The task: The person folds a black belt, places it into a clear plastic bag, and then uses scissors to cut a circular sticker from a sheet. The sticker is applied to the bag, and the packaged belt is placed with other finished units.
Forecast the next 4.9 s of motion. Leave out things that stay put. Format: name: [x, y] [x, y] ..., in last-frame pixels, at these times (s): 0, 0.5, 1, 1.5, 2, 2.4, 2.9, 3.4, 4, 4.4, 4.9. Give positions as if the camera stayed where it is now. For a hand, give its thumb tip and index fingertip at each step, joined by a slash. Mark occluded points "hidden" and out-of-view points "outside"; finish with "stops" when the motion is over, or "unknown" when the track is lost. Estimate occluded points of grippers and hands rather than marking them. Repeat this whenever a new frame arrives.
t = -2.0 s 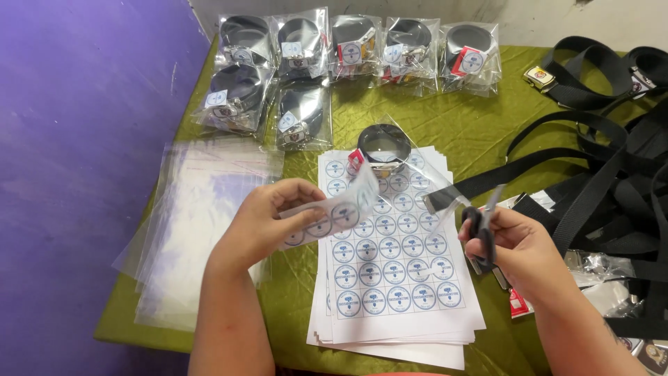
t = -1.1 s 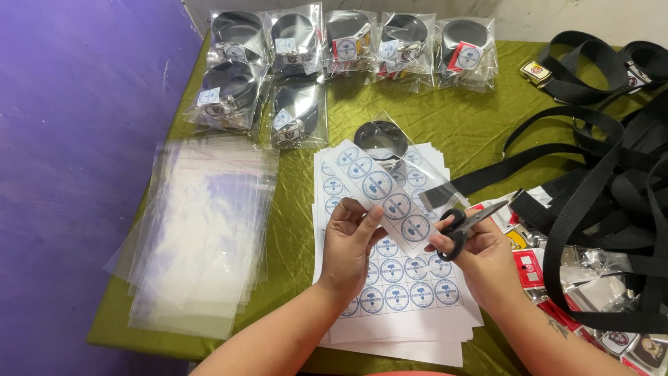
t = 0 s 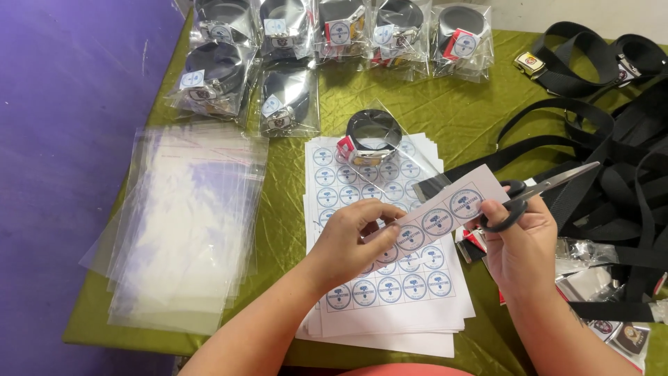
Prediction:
black-handled scissors: [527, 195] [499, 210] [457, 238] [405, 265] [409, 262] [408, 262] [506, 232] [403, 274] [407, 263] stops
strip of round blue stickers: [412, 236] [395, 254] [338, 224] [329, 223] [352, 236] [337, 242] [360, 245] [333, 216] [343, 219] [351, 221] [354, 225]
left hand: [398, 229]/[406, 222] [439, 271]/[431, 223] [386, 211]/[392, 241] [374, 212]/[387, 234] [390, 212]/[393, 229] [371, 212]/[384, 211] [400, 227]/[415, 219] [373, 210]/[374, 213] [381, 214]/[385, 216] [388, 219]/[388, 220] [393, 223]/[390, 241]
right hand: [488, 203]/[503, 193] [464, 216]/[475, 212] [428, 249]/[440, 237] [406, 289]/[384, 273] [408, 283]/[387, 269] [410, 284]/[390, 266] [449, 236]/[467, 230] [387, 297]/[393, 275] [410, 281]/[386, 264] [411, 279]/[388, 253] [410, 279]/[391, 254]

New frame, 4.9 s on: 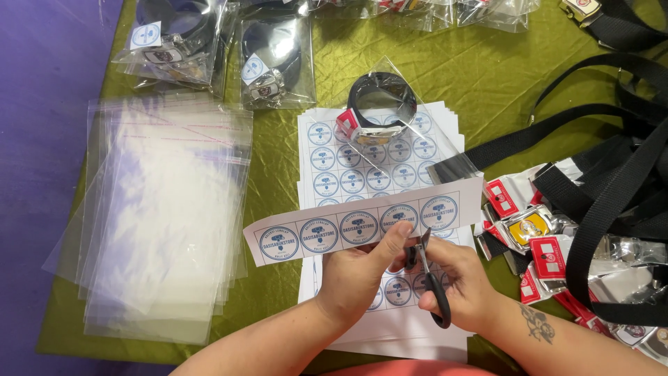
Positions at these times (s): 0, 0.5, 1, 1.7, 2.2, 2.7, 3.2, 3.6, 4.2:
black-handled scissors: [427, 274] [429, 274] [426, 269] [421, 262] stops
strip of round blue stickers: [358, 228] [358, 230] [357, 231] [355, 232] [353, 235] [349, 244] [353, 248] [354, 249] [357, 252]
left hand: [405, 227]/[400, 247] [407, 229]/[404, 242] [405, 227]/[403, 242] [401, 226]/[402, 229] [400, 226]/[401, 221] [393, 226]/[385, 233] [399, 231]/[388, 240] [399, 230]/[387, 244] [402, 232]/[392, 241]
right hand: [426, 301]/[400, 256] [428, 301]/[401, 254] [426, 298]/[400, 268] [419, 289]/[402, 272] [416, 286]/[406, 277] [409, 288]/[404, 281] [414, 296]/[405, 281] [412, 289]/[405, 281] [416, 289]/[410, 284]

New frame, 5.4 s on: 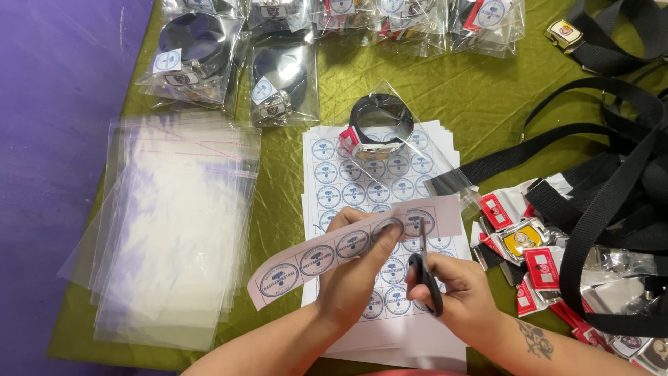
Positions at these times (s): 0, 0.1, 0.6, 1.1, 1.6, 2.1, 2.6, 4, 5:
black-handled scissors: [424, 267] [462, 261] [502, 226] [418, 272] [423, 277] [425, 276] [422, 274] [412, 271] [413, 270]
strip of round blue stickers: [353, 244] [346, 239] [305, 245] stops
single round blue sticker: [421, 222] [413, 215] [433, 224] [370, 206] [395, 225] [399, 228] [399, 227] [386, 235] [386, 236]
left hand: [394, 227]/[375, 239] [389, 223]/[371, 232] [431, 261]/[434, 254] [376, 218]/[370, 222] [398, 235]/[378, 246] [402, 239]/[380, 250] [402, 239]/[381, 250] [387, 230]/[372, 242] [391, 233]/[372, 245]
right hand: [417, 290]/[412, 286] [436, 276]/[433, 269] [461, 234]/[466, 238] [402, 296]/[405, 284] [418, 304]/[401, 275] [420, 303]/[403, 275] [418, 301]/[405, 281] [397, 296]/[408, 293] [398, 294]/[408, 290]

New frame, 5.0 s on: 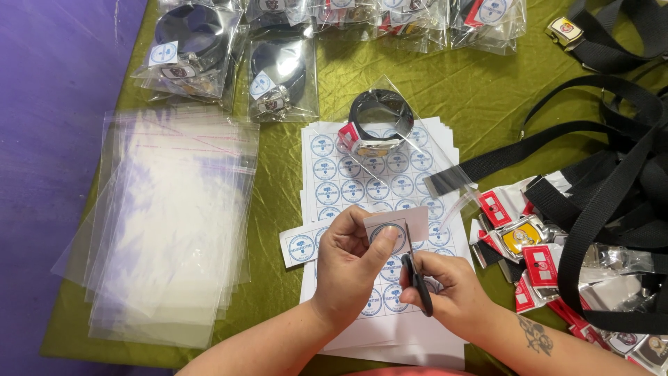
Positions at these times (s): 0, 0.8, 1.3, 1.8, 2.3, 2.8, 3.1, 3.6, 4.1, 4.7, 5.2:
black-handled scissors: [413, 268] [418, 270] [419, 268] [427, 262] [418, 262] [411, 273] [416, 274] stops
single round blue sticker: [387, 234] [393, 236] [396, 239] [405, 232] [383, 213] [374, 212] [382, 215] [389, 220] stops
left hand: [392, 231]/[373, 243] [398, 235]/[381, 245] [401, 237]/[383, 246] [417, 244]/[407, 235] [386, 222]/[376, 222] [377, 218]/[370, 223] [384, 221]/[377, 227] [391, 226]/[381, 233] [391, 228]/[375, 236] [391, 228]/[369, 238] [389, 227]/[365, 237]
right hand: [398, 293]/[408, 289] [402, 290]/[409, 287] [405, 289]/[411, 287] [416, 280]/[417, 284] [404, 281]/[407, 282] [402, 301]/[398, 289] [409, 300]/[403, 288] stops

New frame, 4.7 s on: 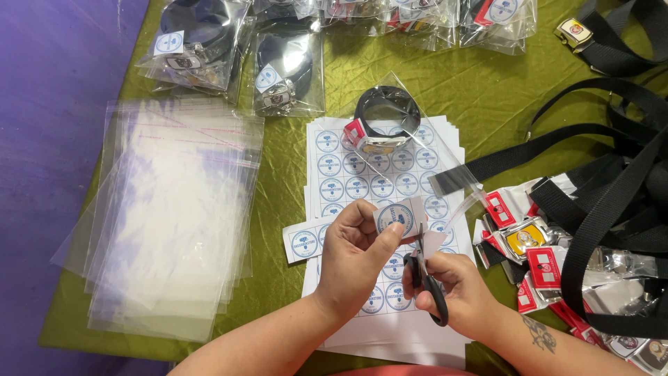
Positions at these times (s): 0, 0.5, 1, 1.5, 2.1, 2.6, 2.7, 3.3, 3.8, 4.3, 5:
black-handled scissors: [424, 272] [422, 269] [420, 272] [418, 270] [419, 270] [419, 267] [419, 268] [423, 267] [418, 267] [419, 267] [434, 257]
single round blue sticker: [396, 219] [394, 219] [388, 225] [386, 226] [390, 228] [393, 230] [395, 230] [399, 232] [390, 235] [392, 237] [384, 223]
left hand: [397, 226]/[375, 236] [395, 226]/[370, 235] [398, 225]/[387, 226] [397, 225]/[382, 228] [402, 227]/[383, 233] [403, 229]/[384, 235] [404, 229]/[384, 235] [408, 230]/[387, 239] [402, 225]/[393, 227] [404, 228]/[395, 230] [394, 216]/[387, 218]
right hand: [421, 301]/[410, 290] [418, 298]/[411, 292] [410, 298]/[411, 292] [405, 296]/[410, 289] [409, 295]/[412, 289] [409, 293]/[413, 287] [410, 292]/[413, 287] [412, 290]/[417, 287] [406, 292]/[414, 287] [408, 292]/[412, 287] [421, 277]/[419, 277]

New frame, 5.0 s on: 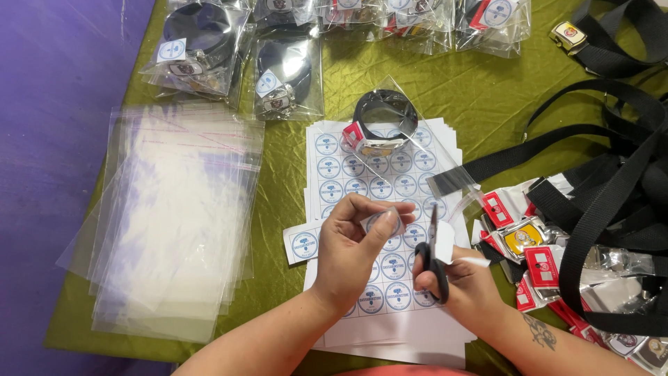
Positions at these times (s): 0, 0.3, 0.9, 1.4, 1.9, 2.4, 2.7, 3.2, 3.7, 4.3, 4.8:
black-handled scissors: [432, 257] [573, 234] [412, 269] [418, 269] stops
single round blue sticker: [382, 223] [374, 212] [376, 198] [440, 237] [472, 226] [433, 192] [406, 160] [384, 159] [386, 167] [382, 166] [375, 156]
left hand: [392, 216]/[385, 218] [378, 204]/[373, 208] [362, 196]/[372, 190] [422, 234]/[421, 237] [416, 242]/[413, 225] [387, 210]/[361, 159] [392, 206]/[358, 150] [392, 198]/[368, 144] [387, 195]/[374, 158] [391, 203]/[374, 154] [408, 231]/[378, 168]
right hand: [420, 277]/[418, 277] [559, 252]/[520, 238] [436, 277]/[436, 265] [458, 243]/[455, 250] [490, 238]/[489, 231] [446, 203]/[443, 202] [417, 172]/[419, 163] [394, 163]/[392, 155] [401, 180]/[396, 168] [394, 178]/[391, 163] [396, 174]/[390, 158]

